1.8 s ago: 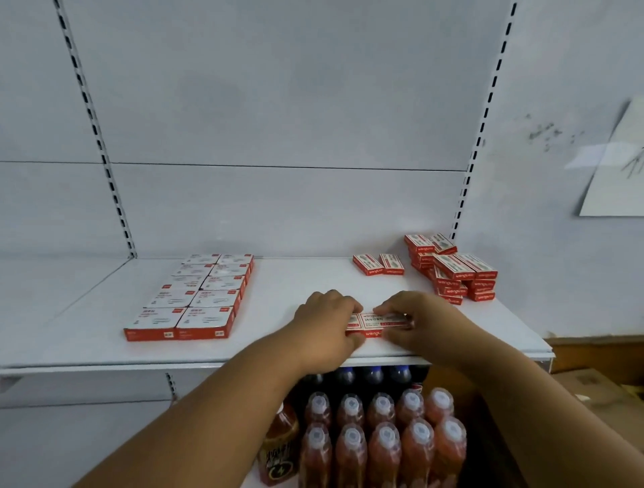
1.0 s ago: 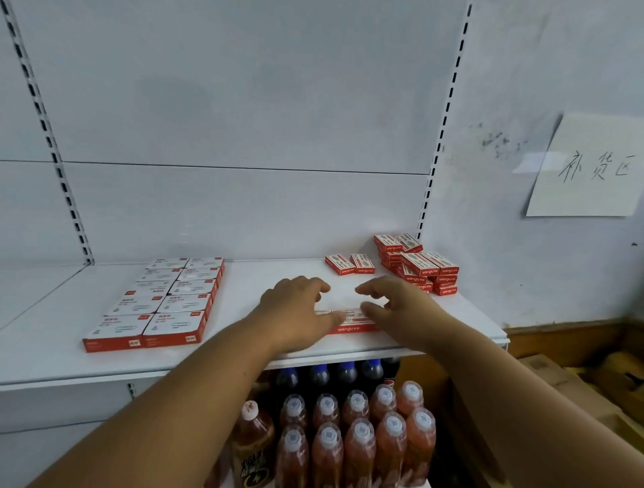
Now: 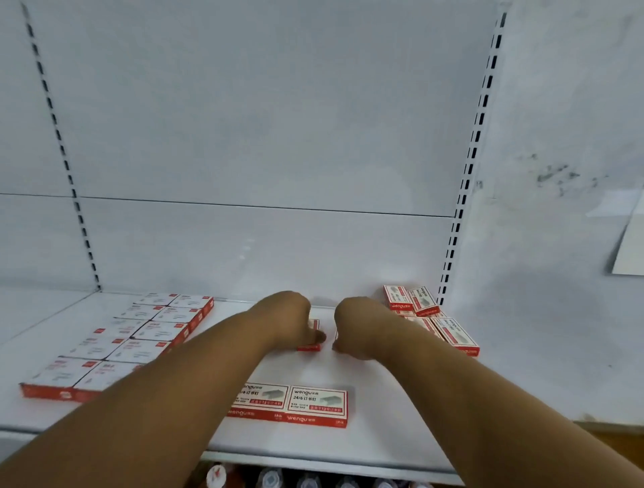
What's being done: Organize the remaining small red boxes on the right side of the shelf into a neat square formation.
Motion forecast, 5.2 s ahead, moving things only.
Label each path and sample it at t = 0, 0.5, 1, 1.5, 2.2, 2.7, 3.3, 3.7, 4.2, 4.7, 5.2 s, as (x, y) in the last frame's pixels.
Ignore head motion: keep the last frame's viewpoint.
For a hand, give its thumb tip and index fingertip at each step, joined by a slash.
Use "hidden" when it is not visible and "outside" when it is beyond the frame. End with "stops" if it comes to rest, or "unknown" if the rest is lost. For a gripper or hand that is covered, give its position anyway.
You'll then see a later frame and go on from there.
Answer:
small red staple box: (312, 337) (269, 360) (269, 374) (279, 377) (280, 377) hidden hidden hidden hidden (263, 370) (263, 370)
small red staple box: (319, 347) (311, 355) (310, 373) (310, 376) (310, 374) (324, 374) stops
small red staple box: (424, 333) (424, 333) (424, 333) (424, 333) (424, 333) (424, 333) (428, 334) (415, 327) (370, 289) (272, 333) (284, 350)
small red staple box: (455, 333) (455, 333) (455, 333) (455, 333) (455, 333) (455, 333) (449, 332) (441, 331) (415, 299) (324, 328) (321, 353)
left hand: (321, 335)/(298, 332) (253, 364)/(281, 337) (271, 365)/(286, 361) (288, 378)/(295, 357) (300, 411)/(303, 350) (328, 381)/(323, 327) (427, 320)/(395, 328) (411, 319)/(403, 331) (358, 279)/(368, 266) (263, 314)/(278, 314) (274, 336)/(284, 334)
right hand: (339, 337)/(350, 333) (323, 360)/(307, 341) (305, 379)/(306, 374) (302, 378)/(304, 374) (303, 378)/(304, 374) (338, 341)/(333, 335) (448, 316)/(451, 315) (445, 317)/(449, 304) (418, 289)/(413, 289) (322, 326)/(317, 318) (322, 343)/(318, 338)

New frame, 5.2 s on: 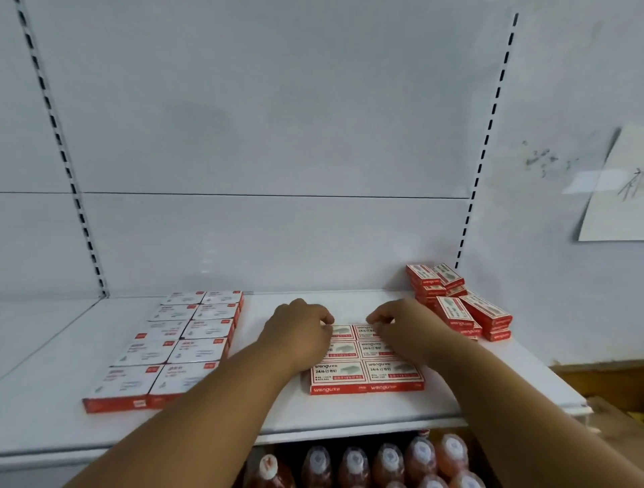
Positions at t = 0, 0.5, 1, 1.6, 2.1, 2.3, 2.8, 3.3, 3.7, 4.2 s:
small red staple box: hidden (453, 312) (456, 309) (459, 305) (452, 292) (425, 290) (328, 308) (340, 317) stops
small red staple box: (486, 309) (486, 309) (486, 309) (484, 305) (482, 287) (459, 285) (374, 303) (363, 317) stops
left hand: (330, 321)/(333, 318) (331, 321)/(325, 321) (353, 310)/(351, 298) (477, 308)/(450, 305) (437, 297)/(448, 281) (404, 294)/(421, 273) (307, 304)/(321, 291) (329, 311)/(328, 306) (329, 309)/(323, 304) (334, 303)/(321, 294)
right hand: (375, 321)/(366, 318) (373, 323)/(373, 319) (413, 303)/(401, 298) (481, 312)/(485, 299) (487, 294)/(478, 277) (468, 289)/(464, 272) (384, 297)/(379, 289) (373, 311)/(368, 308) (367, 311)/(363, 310) (371, 307)/(364, 299)

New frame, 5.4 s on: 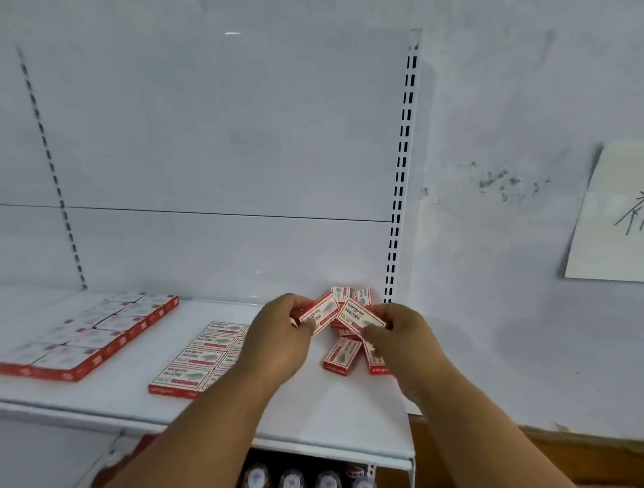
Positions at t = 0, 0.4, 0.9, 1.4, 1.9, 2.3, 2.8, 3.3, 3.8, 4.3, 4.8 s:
small red staple box: (319, 312) (225, 281) (217, 293) (235, 316) (237, 317) (238, 317) (228, 317) stops
small red staple box: (360, 318) (308, 268) (269, 296) (266, 319) (262, 320) (262, 319) stops
small red staple box: (342, 355) (342, 355) (342, 355) (342, 355) (342, 355) (342, 355) (342, 355) (342, 355) (350, 349) (300, 319) (192, 330)
small red staple box: (376, 359) (376, 359) (376, 359) (376, 359) (376, 359) (376, 359) (376, 359) (374, 353) (372, 348) (348, 323) (261, 333)
left hand: (310, 318)/(319, 306) (220, 296)/(223, 276) (204, 288)/(210, 282) (222, 308)/(229, 309) (233, 313)/(241, 307) (236, 309)/(231, 304) (233, 309)/(230, 303) (299, 323)/(302, 313) (353, 358)/(340, 348) (294, 337)/(302, 304) (186, 338)/(179, 308)
right hand: (363, 328)/(356, 316) (312, 274)/(310, 268) (278, 291)/(274, 286) (277, 310)/(277, 309) (264, 314)/(277, 311) (264, 314)/(280, 311) (261, 315)/(276, 312) (343, 323)/(338, 320) (365, 354)/(380, 337) (341, 342)/(343, 319) (249, 341)/(264, 328)

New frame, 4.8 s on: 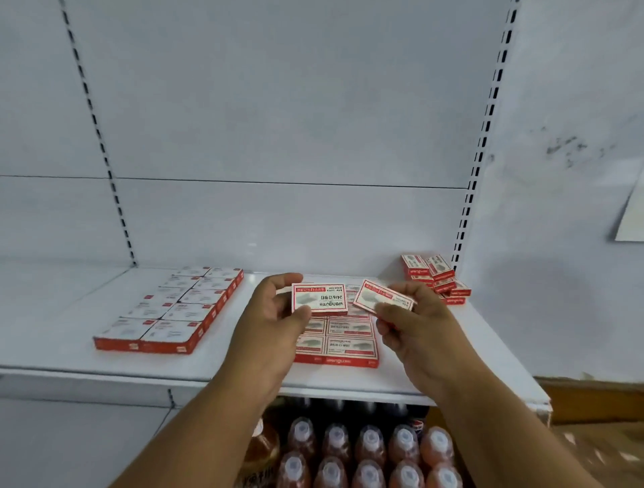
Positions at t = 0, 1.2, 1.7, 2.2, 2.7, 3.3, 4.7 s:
small red staple box: (319, 298) (292, 334) (306, 340) (307, 340) hidden hidden (295, 338)
small red staple box: (383, 299) (351, 338) (345, 340) (344, 340) (350, 343) stops
small red staple box: (415, 264) (415, 264) (415, 264) (415, 264) (415, 264) (414, 264) (313, 317)
small red staple box: (439, 266) (439, 266) (439, 266) (439, 266) (439, 266) (438, 264) (341, 317)
left hand: (307, 306)/(308, 276) (307, 340)/(312, 320) (310, 346)/(320, 322) (314, 345)/(323, 320) (378, 299)/(388, 282) (416, 257)/(408, 266) (302, 305)/(306, 309)
right hand: (373, 307)/(384, 294) (339, 339)/(341, 319) (341, 356)/(340, 331) (342, 355)/(341, 331) (414, 291)/(412, 281) (437, 268)/(443, 266) (354, 307)/(347, 309)

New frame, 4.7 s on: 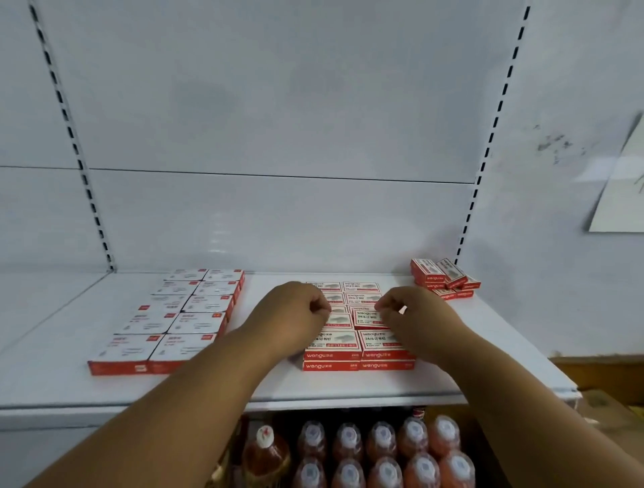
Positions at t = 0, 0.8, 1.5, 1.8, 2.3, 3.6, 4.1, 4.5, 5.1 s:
small red staple box: (428, 269) (428, 269) (428, 269) (428, 269) (433, 268) (322, 263) (322, 281) (336, 302) (340, 301)
small red staple box: (452, 272) (452, 272) (452, 272) (452, 272) (450, 271) (368, 273) (380, 286) (366, 303) (370, 304)
left hand: (327, 307)/(330, 312) (352, 314)/(348, 315) (385, 290)/(390, 278) (428, 277)/(426, 270) (432, 270)/(421, 284) (333, 275)/(320, 245) (316, 276)/(317, 266) (329, 300)/(324, 301) (342, 288)/(341, 280)
right hand: (381, 306)/(373, 308) (371, 310)/(366, 312) (410, 280)/(408, 283) (461, 279)/(462, 277) (455, 275)/(451, 269) (374, 261)/(367, 259) (388, 276)/(386, 273) (374, 296)/(371, 301) (391, 287)/(385, 292)

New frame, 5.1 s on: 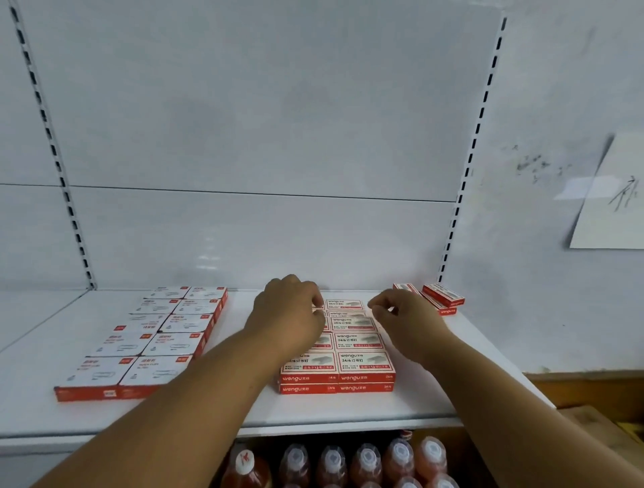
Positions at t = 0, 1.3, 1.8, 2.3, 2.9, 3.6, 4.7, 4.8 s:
small red staple box: (406, 289) (412, 270) (312, 296) (312, 307) stops
small red staple box: (443, 294) (461, 270) (372, 297) (343, 307) (356, 306) stops
small red staple box: hidden (422, 300) (422, 300) (422, 300) (424, 301) (427, 303) (340, 267) (324, 267)
small red staple box: hidden (443, 302) (443, 302) (443, 302) (443, 302) (441, 299) (384, 267) (372, 275)
left hand: (325, 307)/(323, 298) (393, 274)/(399, 264) (293, 292)/(300, 281) (295, 302)/(306, 300) (345, 294)/(354, 284) (428, 319)/(413, 290) (337, 265)/(348, 244) (321, 271)/(324, 241)
right hand: (374, 305)/(367, 310) (447, 289)/(443, 269) (368, 302)/(361, 288) (357, 306)/(350, 303) (371, 291)/(363, 288) (433, 298)/(429, 292) (388, 268)/(378, 263) (377, 274)/(369, 265)

